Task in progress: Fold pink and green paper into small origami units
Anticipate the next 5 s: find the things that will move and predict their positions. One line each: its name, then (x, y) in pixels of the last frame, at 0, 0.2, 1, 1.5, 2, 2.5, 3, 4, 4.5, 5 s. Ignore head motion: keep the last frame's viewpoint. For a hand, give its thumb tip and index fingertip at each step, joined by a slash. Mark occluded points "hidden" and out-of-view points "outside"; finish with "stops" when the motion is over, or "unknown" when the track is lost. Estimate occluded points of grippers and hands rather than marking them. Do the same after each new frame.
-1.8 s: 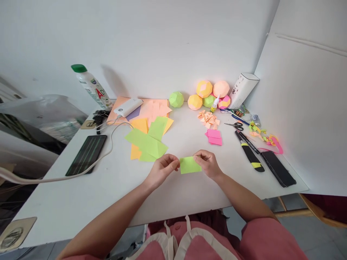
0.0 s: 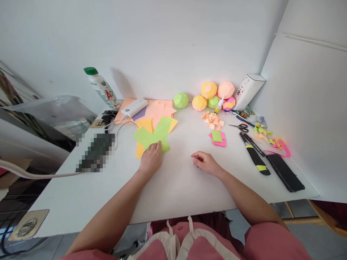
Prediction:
green paper strip: (150, 141) (150, 141) (188, 165) (190, 165) (187, 168) (188, 168) (188, 167) (181, 153) (177, 150) (176, 150)
left hand: (154, 155)/(160, 143) (151, 153)/(160, 147) (190, 167)/(188, 165) (185, 171)/(184, 160) (194, 183)/(192, 186) (198, 192)/(193, 196) (198, 194)/(192, 199) (187, 176)/(190, 170) stops
right hand: (193, 161)/(191, 158) (194, 162)/(191, 159) (194, 161)/(195, 165) (197, 160)/(192, 155) (194, 163)/(188, 163) (197, 162)/(189, 162) (198, 164)/(191, 163) (197, 163)/(189, 159) (197, 163)/(187, 156) (197, 163)/(186, 155)

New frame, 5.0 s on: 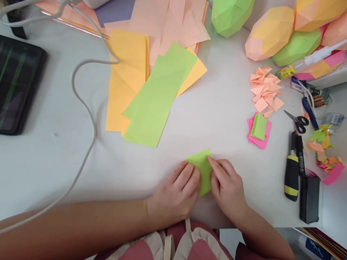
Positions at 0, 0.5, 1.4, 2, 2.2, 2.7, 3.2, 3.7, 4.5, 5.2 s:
left hand: (195, 188)/(201, 179) (195, 187)/(201, 177) (195, 187)/(200, 173) (194, 187)/(200, 173) (194, 187)/(200, 173) stops

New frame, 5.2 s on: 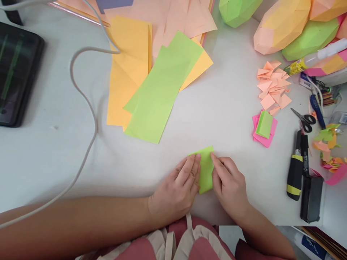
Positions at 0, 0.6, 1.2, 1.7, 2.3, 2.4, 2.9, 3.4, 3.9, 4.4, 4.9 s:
green paper strip: (203, 169) (204, 169) (207, 166) (212, 170) (212, 172) (213, 172) (213, 174) (213, 173) (210, 174) (214, 171) (214, 181)
left hand: (197, 186)/(201, 168) (200, 183)/(202, 166) (204, 175)/(202, 166) (208, 188)/(201, 169) (209, 189)/(204, 167) (209, 190)/(204, 166) (210, 194)/(203, 169) (209, 194)/(203, 167) (206, 198)/(200, 167) (213, 185)/(208, 174) (216, 187)/(210, 184)
right hand: (218, 167)/(210, 152) (219, 167)/(209, 154) (214, 168)/(209, 153) (227, 175)/(225, 161) (223, 177)/(237, 162) (228, 178)/(240, 164) (210, 185)/(216, 168) (228, 181)/(237, 165) (218, 191)/(213, 189) (229, 184)/(223, 187) (221, 184)/(215, 186)

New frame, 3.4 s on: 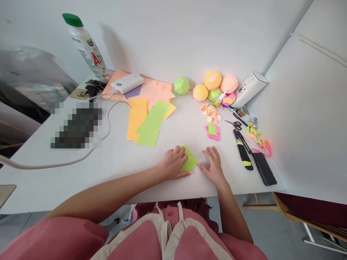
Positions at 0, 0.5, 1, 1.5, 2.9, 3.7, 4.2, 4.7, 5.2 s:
green paper strip: (189, 159) (187, 160) (187, 154) (184, 151) (193, 148) (185, 158) (180, 153) (179, 167) (184, 154)
left hand: (190, 173)/(183, 158) (189, 177)/(181, 159) (189, 163)/(185, 159) (184, 152)/(183, 155) (181, 148)/(177, 156) (186, 159)/(188, 157) (176, 142)/(172, 139) (179, 149)/(177, 146) (178, 158)/(180, 159)
right hand: (200, 163)/(203, 152) (194, 167)/(192, 169) (197, 159)/(195, 163) (188, 153)/(186, 155) (204, 148)/(200, 151) (194, 151)/(193, 154) (192, 165)/(193, 164) (189, 166)/(183, 168) (189, 162)/(187, 164)

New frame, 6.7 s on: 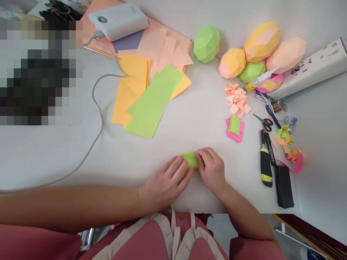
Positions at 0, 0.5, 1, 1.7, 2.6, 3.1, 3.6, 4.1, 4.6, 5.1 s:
green paper strip: (190, 160) (190, 160) (192, 161) (192, 161) (192, 161) (193, 161) (196, 155) (196, 162) (193, 161) (192, 161)
left hand: (182, 179)/(189, 169) (182, 179)/(190, 169) (184, 186)/(190, 169) (186, 184)/(189, 165) (185, 184)/(188, 166) (180, 180)/(189, 170) (184, 184)/(190, 168) (186, 176)/(187, 172) (188, 170)/(187, 171) (188, 172)/(187, 171)
right hand: (200, 154)/(194, 155) (200, 154)/(194, 154) (203, 157)/(197, 156) (203, 158)/(197, 161) (205, 159)/(197, 161) (205, 159)/(197, 161) (195, 163)/(189, 151) (206, 165)/(198, 153) (197, 168)/(194, 170) (197, 169)/(194, 170)

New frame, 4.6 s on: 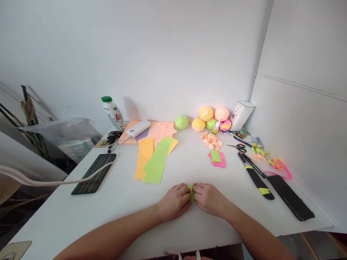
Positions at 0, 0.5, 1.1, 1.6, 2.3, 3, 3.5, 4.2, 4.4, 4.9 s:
green paper strip: (191, 192) (191, 192) (191, 190) (190, 203) (190, 199) (194, 193) (190, 188) (192, 187) (192, 187) (189, 185)
left hand: (189, 201)/(189, 202) (190, 202)/(190, 203) (190, 198)/(192, 200) (188, 202)/(187, 207) (187, 197)/(186, 200) (189, 198)/(190, 194) (188, 193)/(188, 195) (187, 198)/(187, 197) (190, 197)/(190, 196) (188, 194)/(190, 192)
right hand: (196, 197)/(195, 201) (196, 198)/(195, 201) (196, 195)/(195, 199) (193, 200)/(192, 205) (192, 198)/(191, 202) (197, 189)/(198, 194) (193, 194)/(190, 187) (197, 194)/(194, 186) (196, 194)/(194, 187) (198, 189)/(195, 181)

